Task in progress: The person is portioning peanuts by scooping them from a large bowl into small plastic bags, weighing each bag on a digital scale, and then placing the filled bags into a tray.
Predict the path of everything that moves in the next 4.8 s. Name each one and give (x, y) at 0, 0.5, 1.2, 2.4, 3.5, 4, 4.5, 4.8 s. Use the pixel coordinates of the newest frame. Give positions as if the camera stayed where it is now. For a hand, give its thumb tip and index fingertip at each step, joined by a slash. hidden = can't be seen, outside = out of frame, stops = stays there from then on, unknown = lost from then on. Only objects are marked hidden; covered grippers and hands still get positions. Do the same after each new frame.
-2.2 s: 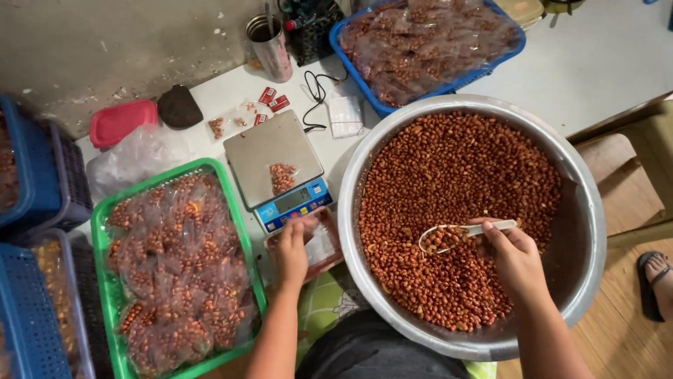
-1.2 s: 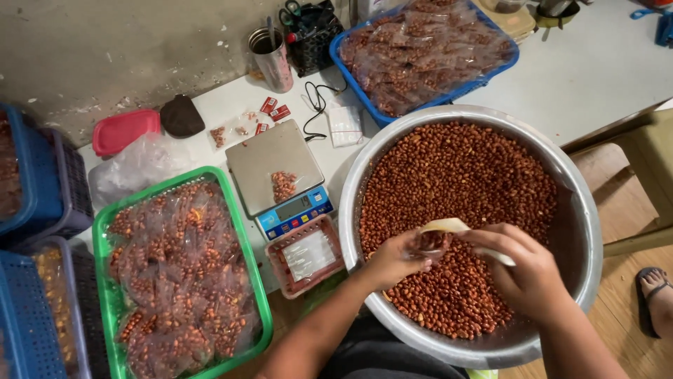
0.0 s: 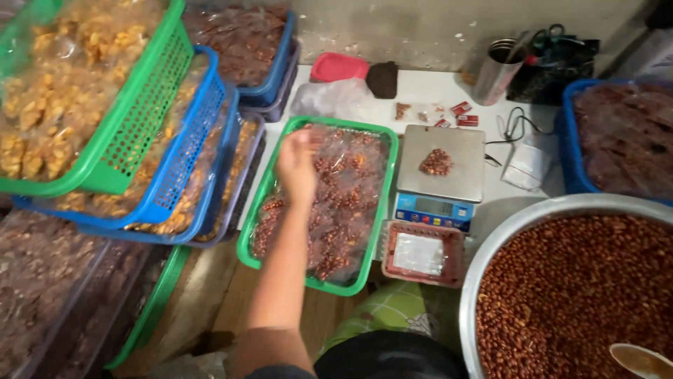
white plastic spoon: hidden hidden outside (656, 349) outside outside outside outside
small clear plastic bag: (436, 162) (436, 162) (436, 162) (436, 162) (434, 153) (528, 302) (531, 332) (532, 338)
small clear plastic bag: hidden hidden (422, 256) (540, 319) hidden (426, 181) stops
left hand: (307, 137)/(311, 135) (306, 186)/(293, 172) (411, 265)/(415, 242) (539, 332)/(533, 329) (456, 192)/(446, 153) (528, 280)/(550, 293) (539, 306)/(562, 332) (536, 313)/(565, 327)

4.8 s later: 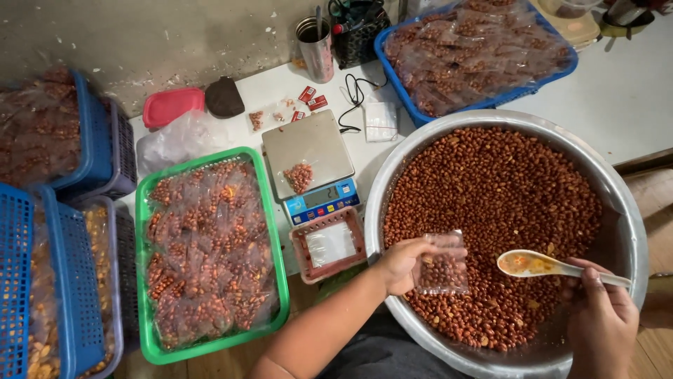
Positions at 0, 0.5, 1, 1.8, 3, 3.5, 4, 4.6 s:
white plastic spoon: (555, 268) (563, 273) (561, 271) (569, 282) hidden hidden (520, 257) (472, 279)
small clear plastic bag: (442, 264) (353, 161) (293, 155) (293, 155) (299, 155) (126, 193) hidden hidden
small clear plastic bag: (299, 176) (299, 176) (304, 190) (435, 261) hidden hidden hidden hidden
left hand: (436, 242)/(460, 240) (356, 154)/(366, 159) (310, 182)/(309, 180) (431, 231)/(450, 246) (301, 159)/(297, 144) (139, 187)/(137, 187) (168, 198)/(147, 197) (333, 256)/(332, 245)
right hand: (590, 269)/(575, 262) (593, 272)/(582, 263) (595, 272)/(583, 264) (601, 280)/(589, 274) unknown

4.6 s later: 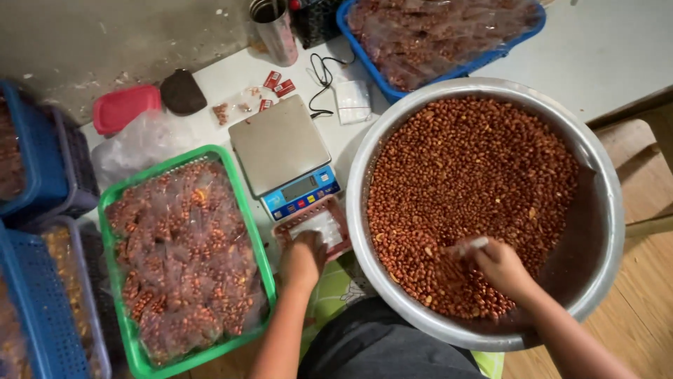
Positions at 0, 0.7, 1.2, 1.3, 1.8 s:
white plastic spoon: (461, 251) (477, 225) (489, 209) (489, 207) (497, 250)
small clear plastic bag: (316, 228) (380, 223) (422, 246) (427, 238) (353, 185)
left hand: (320, 245)/(318, 234) (374, 224)/(382, 255) (432, 255)/(429, 246) (438, 254)/(435, 244) (353, 192)/(367, 183)
right hand: (473, 249)/(459, 248) (500, 214)/(487, 218) (515, 201)/(498, 200) (513, 208)/(499, 203) (516, 254)/(509, 248)

